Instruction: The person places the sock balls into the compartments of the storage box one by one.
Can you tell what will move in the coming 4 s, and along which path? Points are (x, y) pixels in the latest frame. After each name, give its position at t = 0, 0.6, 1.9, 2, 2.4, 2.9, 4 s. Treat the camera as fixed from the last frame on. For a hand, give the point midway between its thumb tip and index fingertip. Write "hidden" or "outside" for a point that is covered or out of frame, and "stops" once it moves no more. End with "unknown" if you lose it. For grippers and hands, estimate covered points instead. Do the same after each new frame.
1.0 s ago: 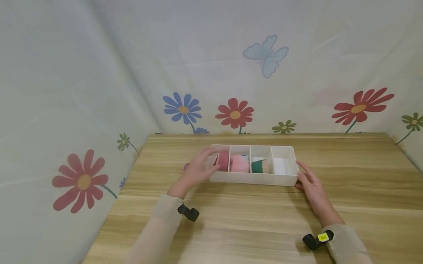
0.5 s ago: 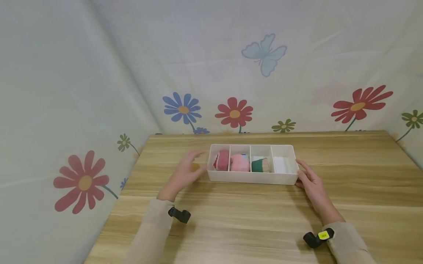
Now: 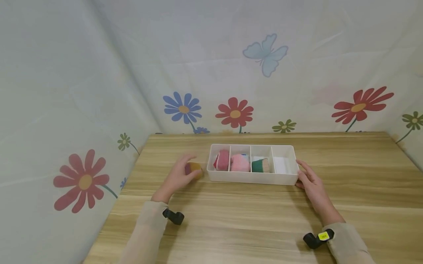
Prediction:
yellow and purple sock ball: (193, 169) (194, 171) (194, 165) (194, 164) (200, 157) (200, 151) (226, 149)
left hand: (195, 163) (193, 168) (194, 164) (194, 163) (199, 156) (199, 149) (225, 147)

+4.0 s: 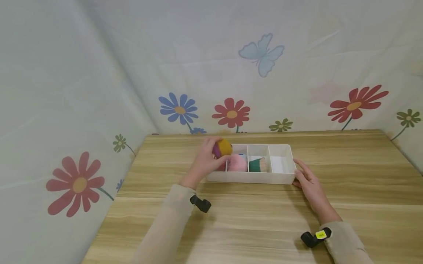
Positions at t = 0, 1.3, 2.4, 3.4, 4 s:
yellow and purple sock ball: (223, 149) (256, 150) (279, 156) (281, 163) (282, 166)
left hand: (222, 147) (254, 150) (276, 155) (280, 159) (270, 160)

